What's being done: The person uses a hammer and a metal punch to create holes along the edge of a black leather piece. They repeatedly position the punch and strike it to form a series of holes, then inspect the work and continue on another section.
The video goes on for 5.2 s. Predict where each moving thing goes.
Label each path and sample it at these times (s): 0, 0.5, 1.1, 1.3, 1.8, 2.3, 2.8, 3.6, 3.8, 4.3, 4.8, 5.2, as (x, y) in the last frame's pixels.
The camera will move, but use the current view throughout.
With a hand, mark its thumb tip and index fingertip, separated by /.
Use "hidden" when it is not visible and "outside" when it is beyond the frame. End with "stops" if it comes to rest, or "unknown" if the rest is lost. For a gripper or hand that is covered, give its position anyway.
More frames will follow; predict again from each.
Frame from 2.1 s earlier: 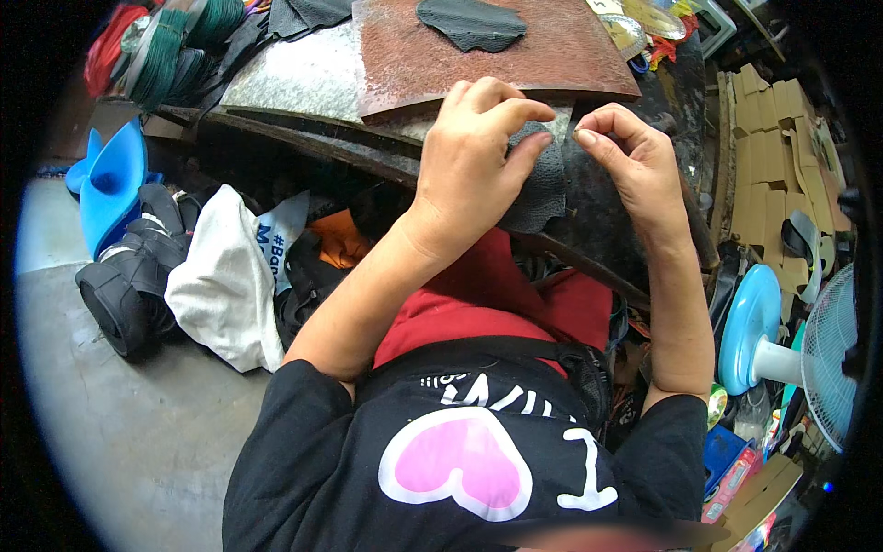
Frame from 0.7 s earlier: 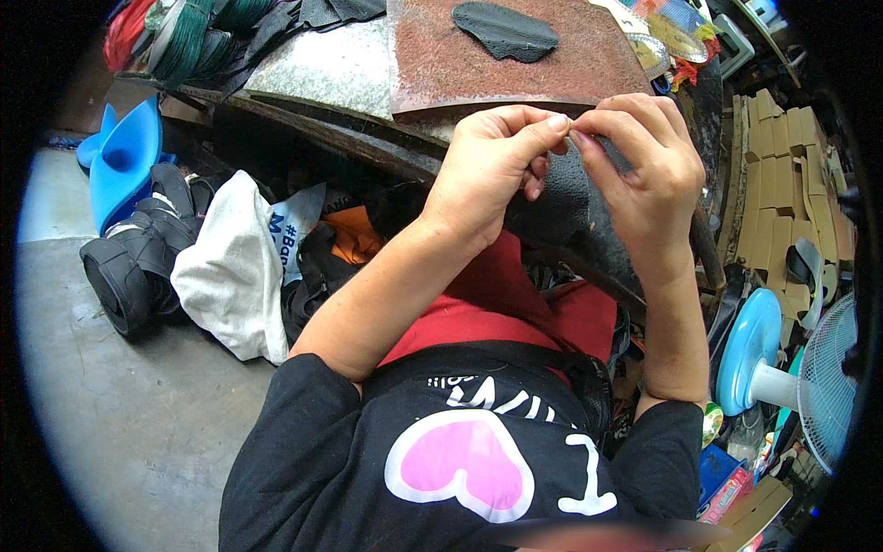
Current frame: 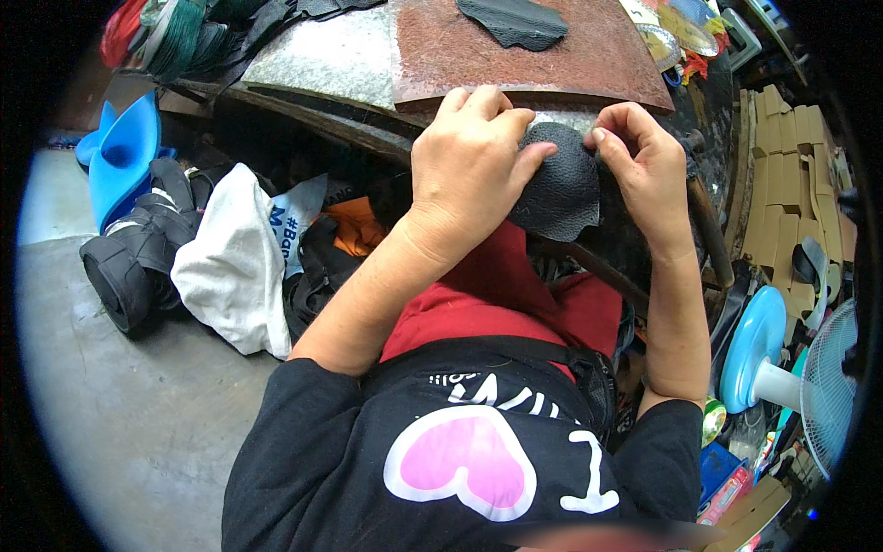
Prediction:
black leather piece: (555, 182) (557, 181) (560, 182) (560, 182) (562, 184) (563, 186) (574, 175) (571, 171) (571, 169) (571, 173) (574, 175) (579, 180)
left hand: (539, 151)/(526, 122) (542, 156)/(532, 121) (541, 158)/(542, 123) (544, 157)/(547, 128) (541, 163)/(545, 151) (543, 134)/(544, 117) (571, 135)/(569, 120) (571, 126)/(571, 126) (572, 123)/(572, 123) (576, 127)/(575, 128) (580, 135)/(581, 131) (587, 140)/(582, 134)

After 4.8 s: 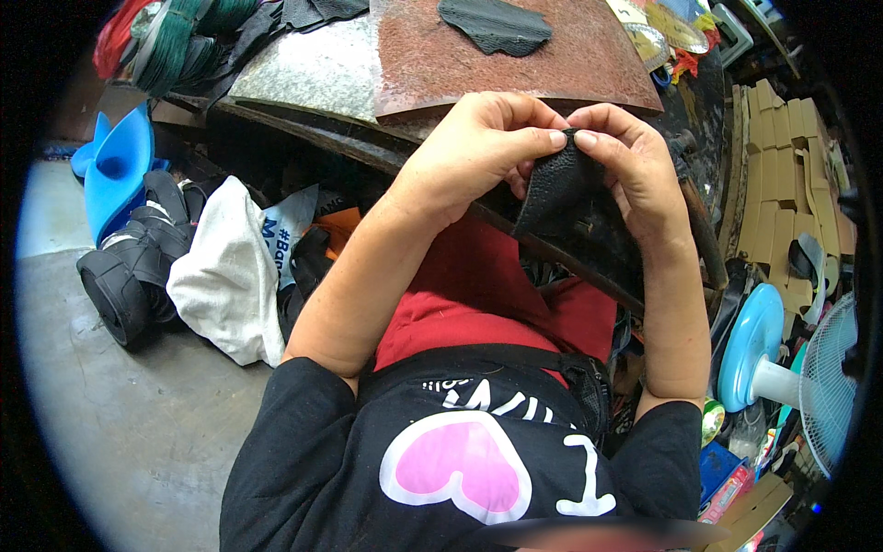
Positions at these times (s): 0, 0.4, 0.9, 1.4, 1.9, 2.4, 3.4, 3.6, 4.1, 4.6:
left hand: (565, 142)/(567, 138) (572, 147)/(568, 140) (567, 142)/(562, 135) (558, 131)/(556, 127) (569, 137)/(565, 129) (571, 134)/(565, 126) (528, 117)/(539, 91) (536, 152)/(540, 142) (530, 159)/(529, 144) (529, 158)/(528, 139)
right hand: (579, 136)/(572, 126) (580, 139)/(575, 136) (578, 142)/(575, 138) (582, 138)/(575, 125) (580, 132)/(580, 129) (586, 129)/(575, 127) (590, 121)/(590, 124) (595, 123)/(595, 119) (597, 132)/(591, 124) (591, 150)/(591, 121)

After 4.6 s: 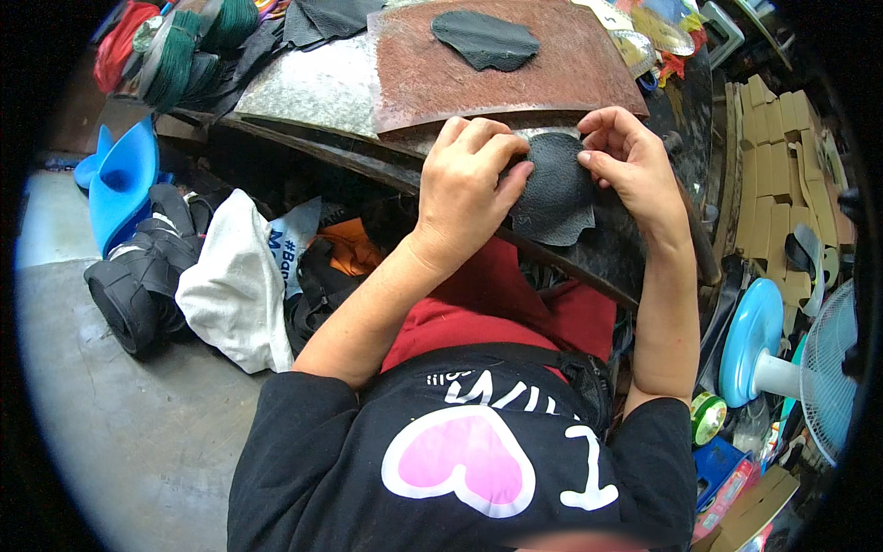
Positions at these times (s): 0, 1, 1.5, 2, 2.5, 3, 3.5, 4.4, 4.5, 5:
black leather piece: (553, 188) (523, 86) (523, 86) (523, 86) (523, 86) (523, 86) (562, 126) (510, 136) (502, 134) (510, 141)
reddish-brown cutting board: (502, 63) (515, 45) (489, 48) (491, 48) (504, 62) (518, 71) (499, 47) stops
metal hole punch: hidden hidden hidden hidden outside (477, 6) (423, 34) (360, 67) (365, 77) (451, 87)
left hand: (521, 167)/(519, 149) (415, 63)/(409, 41) (423, 76)/(397, 46) (435, 85)/(427, 59) (487, 152)/(485, 108) (462, 10)/(459, 5) (416, 47)/(426, 46) (372, 70)/(373, 69) (375, 81)/(373, 76) (462, 112)/(453, 92)
right hand: (581, 156)/(580, 128) (651, 97)/(648, 90) (627, 89)/(637, 73) (627, 88)/(634, 72) (641, 93)/(649, 74) (644, 116)/(646, 103) (594, 123)/(602, 121) (547, 104)/(547, 104) (540, 107)/(544, 105) (538, 112)/(543, 101)

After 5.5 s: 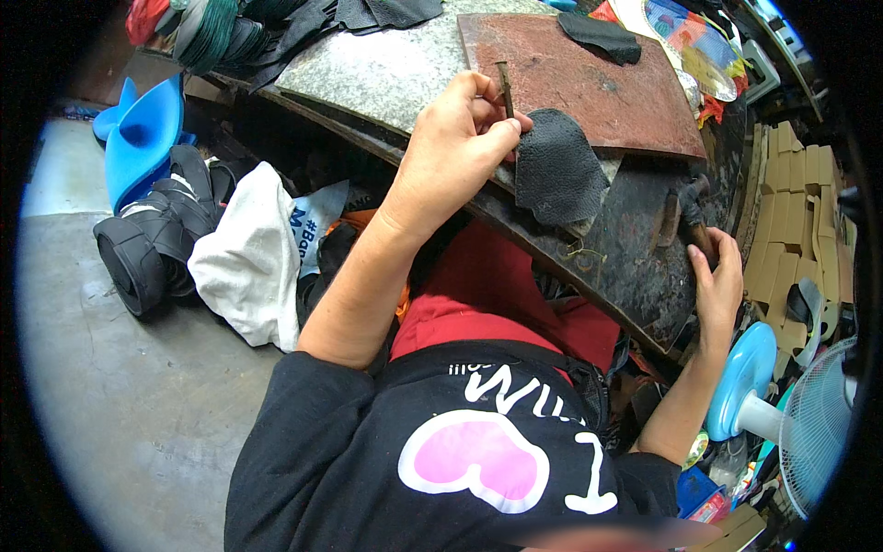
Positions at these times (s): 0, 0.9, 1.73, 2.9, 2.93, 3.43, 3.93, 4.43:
metal hole punch: (508, 99) (501, 78) (489, 86) (550, 95) (554, 96) (554, 97) (488, 82) (513, 88)
cobbler's hammer: (697, 224) (621, 130) (622, 129) (802, 118) (824, 143) (656, 107) (609, 132) (609, 130)
left hand: (513, 121)/(503, 101) (517, 91)/(519, 81) (504, 91)/(503, 85) (550, 108)/(546, 91) (551, 108)/(548, 91) (545, 104)/(542, 89) (499, 82)/(503, 78) (528, 103)/(522, 92)
right hand: (697, 245)/(712, 229) (634, 157)/(639, 132) (637, 161)/(644, 134) (748, 138)/(727, 93) (729, 136)/(714, 93) (674, 149)/(679, 104) (624, 170)/(633, 133) (626, 168)/(631, 134)

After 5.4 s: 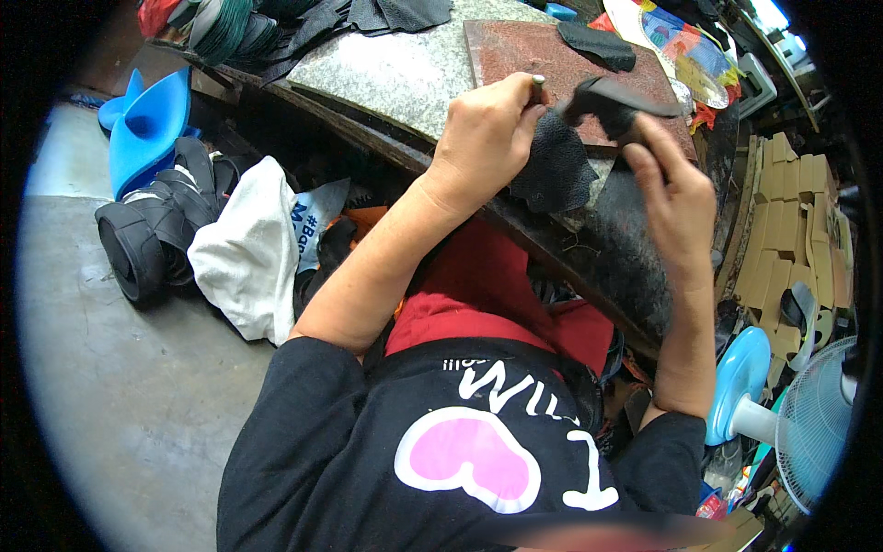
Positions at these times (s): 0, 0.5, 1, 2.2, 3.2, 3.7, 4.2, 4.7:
metal hole punch: (537, 92) (491, 75) (510, 89) (496, 79) (560, 94) (521, 83) (523, 87) (567, 101)
cobbler's hammer: (618, 120) (603, 129) (608, 131) (611, 133) (705, 103) (611, 132) (612, 131) (668, 114)
left hand: (539, 106)/(537, 90) (502, 76)/(505, 74) (527, 97)/(526, 94) (517, 85)/(520, 81) (559, 107)/(558, 94) (532, 88)/(532, 83) (538, 95)/(537, 90) (561, 109)/(560, 98)
right hand: (632, 151)/(639, 118) (617, 159)/(628, 128) (623, 166)/(631, 137) (625, 166)/(636, 139) (716, 146)/(724, 107) (623, 166)/(631, 134) (627, 166)/(634, 138) (676, 145)/(678, 114)

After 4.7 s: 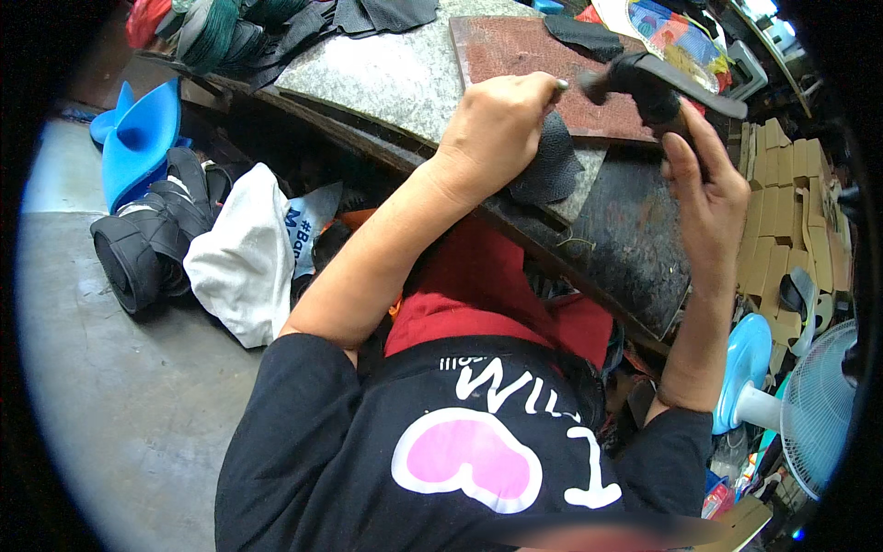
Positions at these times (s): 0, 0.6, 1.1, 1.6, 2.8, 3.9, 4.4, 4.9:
metal hole punch: (556, 94) (505, 78) (526, 78) (558, 88) (537, 80) (434, 52) (466, 75) (485, 93)
cobbler's hammer: (658, 102) (603, 129) (627, 119) (770, 112) (705, 106) (605, 122) (614, 131) (619, 135)
left hand: (550, 103)/(549, 91) (521, 80)/(523, 73) (537, 94)/(536, 81) (556, 100)/(553, 87) (545, 98)/(544, 84) (454, 50)/(457, 47) (484, 81)/(485, 74) (498, 100)/(495, 92)
right hand: (667, 134)/(669, 102) (619, 160)/(629, 130) (646, 147)/(651, 118) (764, 153)/(751, 107) (708, 152)/(704, 112) (619, 150)/(627, 122) (626, 157)/(629, 137) (627, 160)/(629, 138)

